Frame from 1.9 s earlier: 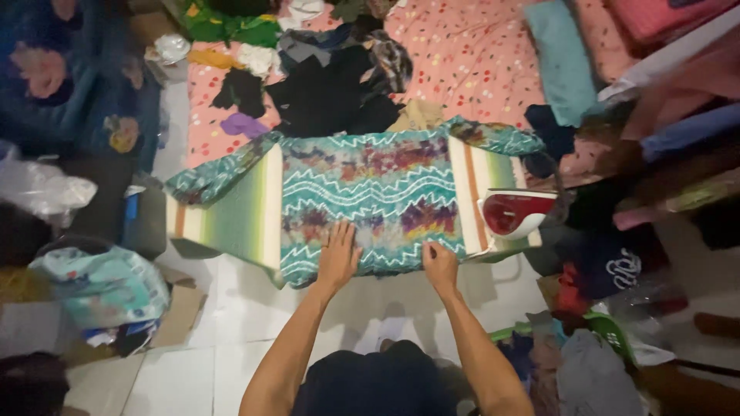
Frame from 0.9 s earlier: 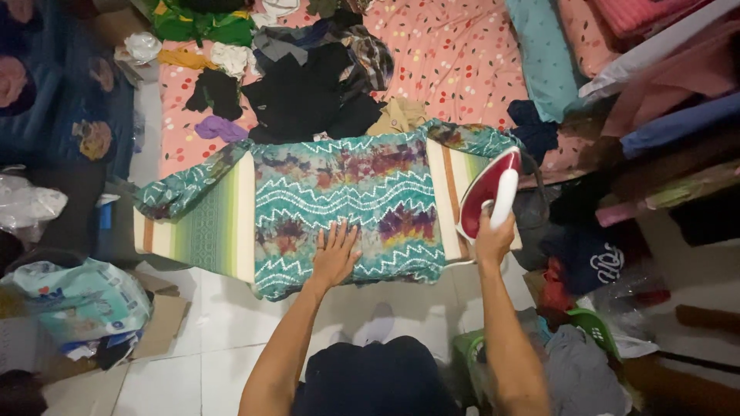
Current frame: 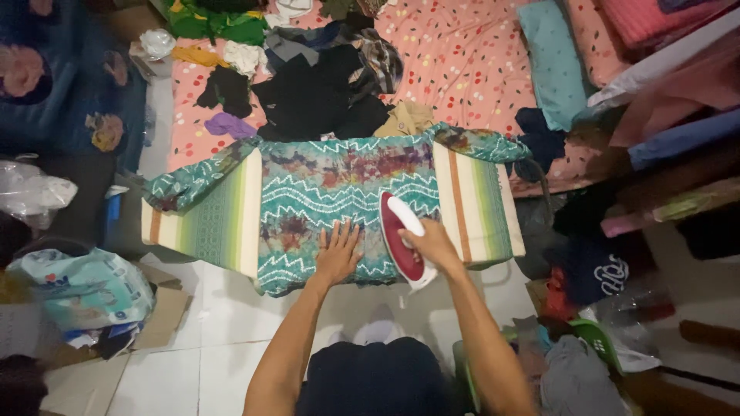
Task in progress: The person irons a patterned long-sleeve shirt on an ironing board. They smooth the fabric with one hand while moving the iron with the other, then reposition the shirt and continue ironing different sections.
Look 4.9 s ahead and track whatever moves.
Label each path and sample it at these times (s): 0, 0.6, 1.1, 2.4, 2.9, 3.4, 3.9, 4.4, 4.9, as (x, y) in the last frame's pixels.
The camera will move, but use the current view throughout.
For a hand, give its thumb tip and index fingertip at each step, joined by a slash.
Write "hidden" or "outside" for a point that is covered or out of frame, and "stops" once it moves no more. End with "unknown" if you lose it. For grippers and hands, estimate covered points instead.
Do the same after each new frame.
red and white iron: (406, 239) (384, 233) (380, 240) (378, 215) (381, 199) (377, 180) (378, 177) (378, 169) (375, 150)
left hand: (361, 254)/(358, 227) (361, 258)/(357, 229) (360, 260)/(354, 232) (358, 239)/(356, 212) (357, 224)/(358, 200) (357, 216)/(360, 189) (359, 199)/(357, 177) stops
right hand: (401, 234)/(408, 236) (378, 226)/(394, 211) (379, 232)/(381, 208) (377, 209)/(379, 187) (379, 198)/(382, 177) (378, 180)/(381, 158) (378, 177)/(381, 157) (378, 171)/(378, 151) (376, 149)/(378, 132)

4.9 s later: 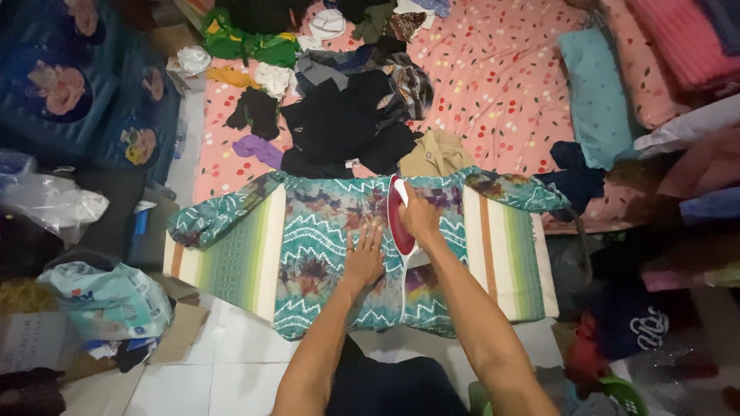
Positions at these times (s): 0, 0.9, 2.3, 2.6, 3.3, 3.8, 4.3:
left hand: (383, 253)/(380, 228) (382, 254)/(379, 228) (383, 254)/(382, 228) (383, 255)/(381, 228) (383, 260)/(379, 235) (382, 258)/(381, 234) (380, 266)/(382, 250)

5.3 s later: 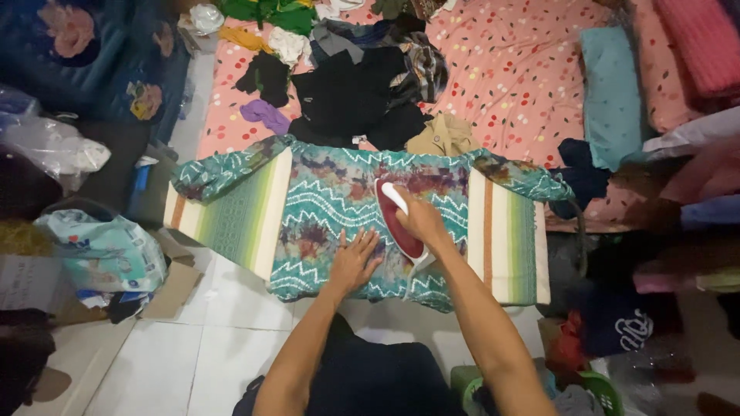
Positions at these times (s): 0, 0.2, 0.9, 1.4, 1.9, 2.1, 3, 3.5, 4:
red and white iron: (400, 220) (401, 221) (398, 252) (398, 268) (398, 276) (395, 286) (400, 295) stops
left hand: (383, 260)/(380, 235) (383, 268)/(386, 248) (377, 291)/(378, 263) (368, 305)/(379, 283) (366, 314)/(377, 293) (365, 318)/(375, 296) (367, 308)/(369, 298) (371, 300)/(358, 266) (377, 305)/(359, 262)
right hand: (399, 212)/(394, 188) (400, 214)/(397, 190) (399, 246)/(392, 220) (397, 265)/(391, 236) (398, 273)/(393, 244) (398, 280)/(390, 251) (403, 294)/(393, 265) stops

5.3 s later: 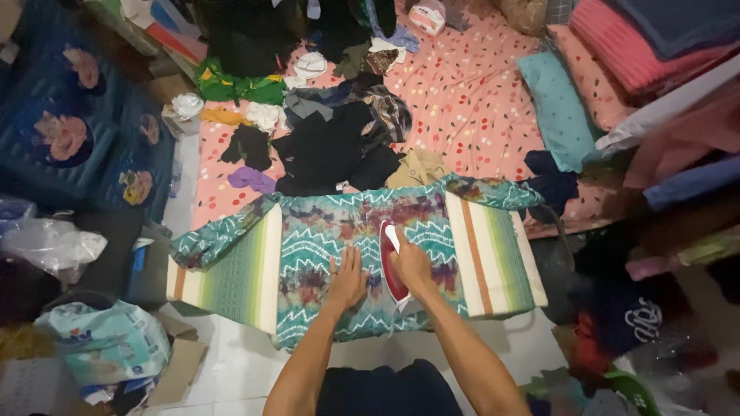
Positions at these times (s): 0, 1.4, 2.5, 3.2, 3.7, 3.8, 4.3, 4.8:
red and white iron: (394, 261) (396, 232) (405, 213) (409, 219) (412, 214) stops
left hand: (368, 273)/(358, 248) (370, 242)/(372, 218) (379, 234)/(376, 210) (380, 232)/(375, 208) (381, 231)/(376, 207) (381, 231)/(376, 207) (382, 229)/(378, 205) (387, 227)/(381, 205)
right hand: (396, 254)/(396, 233) (391, 219)/(398, 203) (401, 201)/(405, 188) (405, 206)/(410, 192) stops

